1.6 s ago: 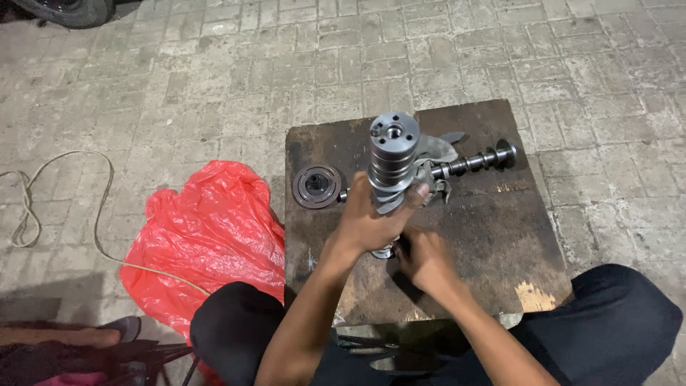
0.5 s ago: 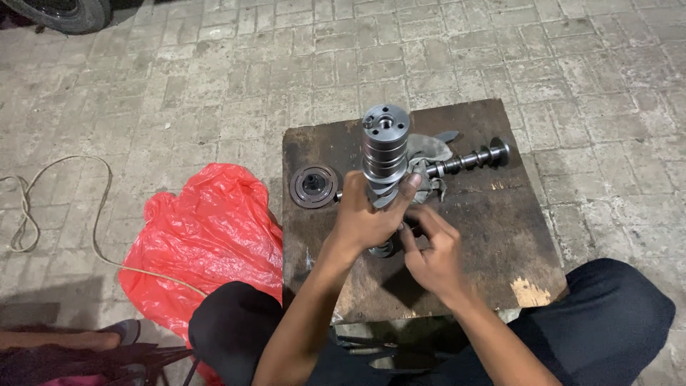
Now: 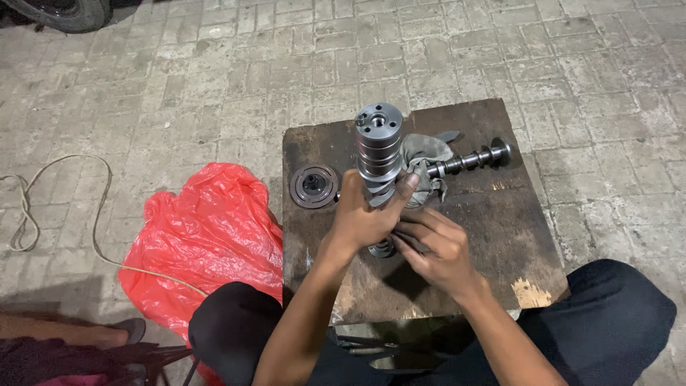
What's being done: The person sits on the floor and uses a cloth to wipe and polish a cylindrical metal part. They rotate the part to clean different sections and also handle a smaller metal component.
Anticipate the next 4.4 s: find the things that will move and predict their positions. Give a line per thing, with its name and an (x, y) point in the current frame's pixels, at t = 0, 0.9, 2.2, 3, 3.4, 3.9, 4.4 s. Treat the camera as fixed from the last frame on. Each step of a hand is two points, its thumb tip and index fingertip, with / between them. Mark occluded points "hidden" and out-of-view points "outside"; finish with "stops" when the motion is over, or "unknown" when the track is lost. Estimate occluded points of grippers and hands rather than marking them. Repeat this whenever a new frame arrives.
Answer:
steel camshaft with drilled end face: (379, 180) (397, 194) (404, 203) (392, 197) (392, 199) (399, 210) (402, 211)
left hand: (417, 173)/(405, 198) (433, 190)/(413, 213) (432, 203)/(416, 222) (430, 189)/(404, 216) (432, 194)/(402, 219) (438, 208)/(416, 232) (440, 219)/(429, 220)
right hand: (392, 234)/(396, 230) (391, 230)/(393, 223) (399, 224)/(402, 234) (404, 225)/(391, 220) (401, 234)/(401, 231) (400, 242)/(406, 245) (402, 234)/(402, 245)

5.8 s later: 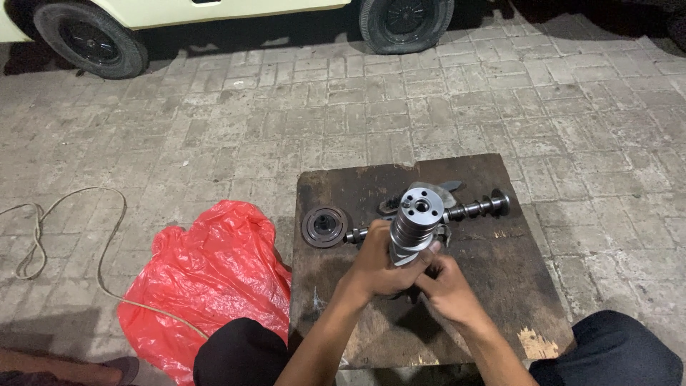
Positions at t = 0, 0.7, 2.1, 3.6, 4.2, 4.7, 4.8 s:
left hand: (441, 248)/(425, 259) (436, 247)/(430, 249) (434, 245)/(428, 248) (439, 241)/(435, 243) (444, 251)/(433, 257) stops
right hand: (408, 270)/(399, 262) (408, 269)/(404, 273) (412, 286)/(408, 249) (413, 280)/(409, 265) (431, 294)/(414, 250) (421, 291)/(416, 244) (431, 297)/(420, 246)

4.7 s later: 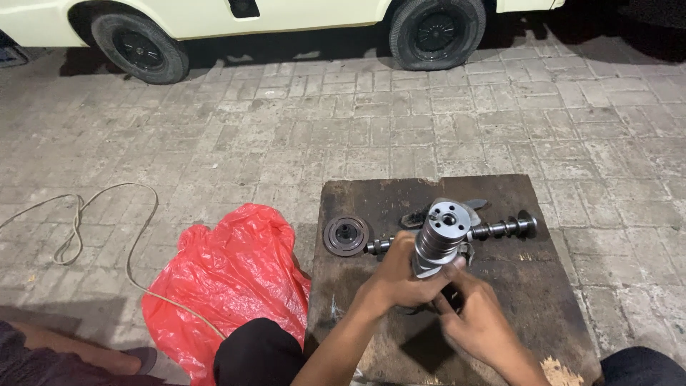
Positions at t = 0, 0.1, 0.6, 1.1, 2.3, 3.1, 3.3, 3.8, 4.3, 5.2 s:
steel camshaft with drilled end face: (433, 255) (434, 254) (440, 256) (448, 262) (447, 269) (441, 268) (438, 267) (445, 272) (445, 271) (421, 254)
left hand: (462, 264)/(451, 272) (464, 265)/(454, 268) (466, 272)/(459, 266) (467, 283)/(456, 270) (462, 287)/(452, 287) (456, 292)/(449, 285) (452, 285)/(435, 289) (460, 289)/(438, 292) (457, 291)/(440, 291) (444, 268)/(443, 269)
right hand: (437, 305)/(434, 258) (447, 313)/(439, 260) (448, 309)/(445, 280) (447, 300)/(437, 275) (449, 306)/(455, 277) (442, 300)/(428, 292) (440, 296)/(438, 297) (447, 299)/(440, 289) (443, 298)/(437, 293) (436, 301)/(432, 267)

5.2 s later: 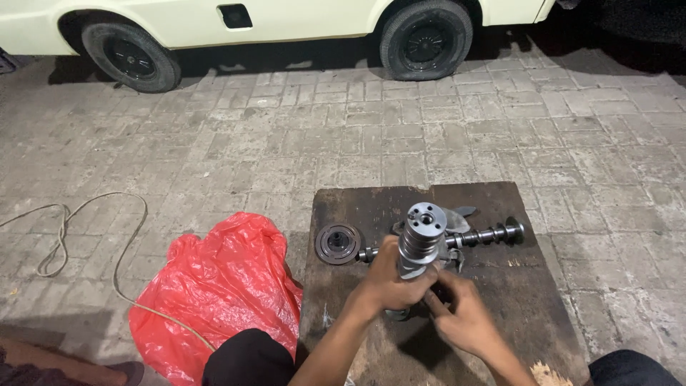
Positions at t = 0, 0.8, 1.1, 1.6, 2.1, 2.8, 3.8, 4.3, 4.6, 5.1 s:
steel camshaft with drilled end face: (415, 257) (421, 259) (429, 261) (429, 262) (431, 267) (440, 273) (434, 265) (435, 265) (417, 258) (418, 261)
left hand: (438, 270)/(436, 272) (446, 272)/(441, 274) (448, 278)/(435, 285) (447, 281)/(442, 281) (450, 282)/(445, 282) (457, 289)/(453, 283) (455, 284)/(446, 270) (454, 288)/(447, 270) (448, 266)/(445, 264) (450, 268)/(441, 275)
right hand: (430, 304)/(425, 271) (428, 305)/(424, 276) (429, 305)/(425, 281) (432, 302)/(431, 281) (433, 299)/(424, 289) (439, 300)/(432, 300) (434, 305)/(438, 283) (437, 305)/(436, 286) (428, 303)/(420, 267) (429, 305)/(421, 265)

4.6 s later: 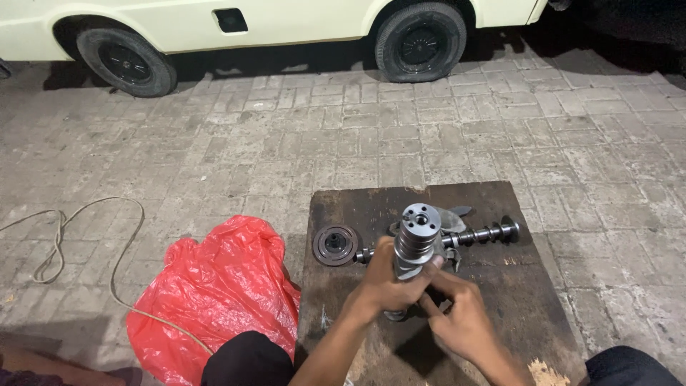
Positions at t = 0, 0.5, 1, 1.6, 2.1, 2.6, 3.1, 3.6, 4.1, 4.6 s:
steel camshaft with drilled end face: (412, 258) (413, 261) (427, 266) (437, 274) (434, 272) (434, 272) (429, 269) (411, 260) (410, 264) (416, 260)
left hand: (442, 266)/(439, 264) (444, 268)/(435, 275) (448, 282)/(444, 279) (454, 288)/(442, 292) (458, 287)/(450, 283) (459, 286)/(437, 294) (458, 278)/(435, 289) (447, 271)/(442, 263) (447, 272)/(442, 272) (447, 266)/(446, 263)
right hand: (424, 303)/(415, 268) (425, 305)/(416, 265) (432, 305)/(438, 273) (437, 305)/(437, 280) (430, 322)/(439, 281) (422, 316)/(420, 306) (413, 310)/(414, 293) (404, 300)/(411, 268) (418, 294)/(410, 281) (421, 299)/(412, 261)

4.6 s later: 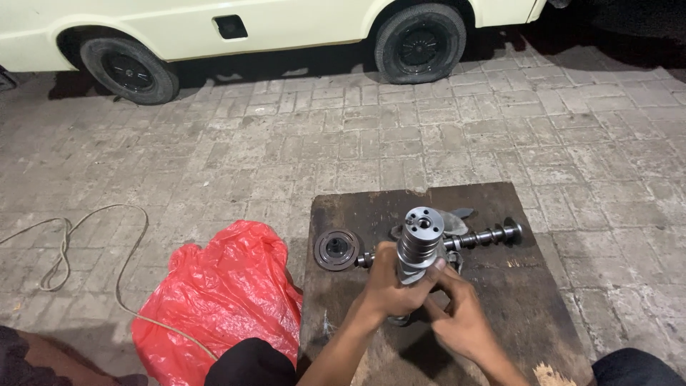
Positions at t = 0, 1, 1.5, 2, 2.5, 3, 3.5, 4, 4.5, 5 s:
steel camshaft with drilled end face: (415, 261) (422, 259) (422, 260) (391, 250) (399, 241) (390, 228) (372, 233) (405, 247) (402, 248) (408, 253)
left hand: (446, 266)/(445, 263) (446, 275)/(441, 275) (447, 270)/(445, 266) (431, 244)/(425, 248) (433, 257)/(433, 226) (442, 226)/(441, 219) (402, 217)/(408, 221) (443, 243)/(439, 243) (439, 241)/(437, 242) (444, 253)/(444, 247)
right hand: (422, 300)/(412, 262) (425, 304)/(416, 282) (426, 303)/(420, 270) (412, 302)/(415, 282) (416, 279)/(416, 257) (415, 267)/(413, 266) (410, 272)/(405, 269) (422, 290)/(412, 273) (421, 293)/(413, 271) (420, 291)/(407, 264)

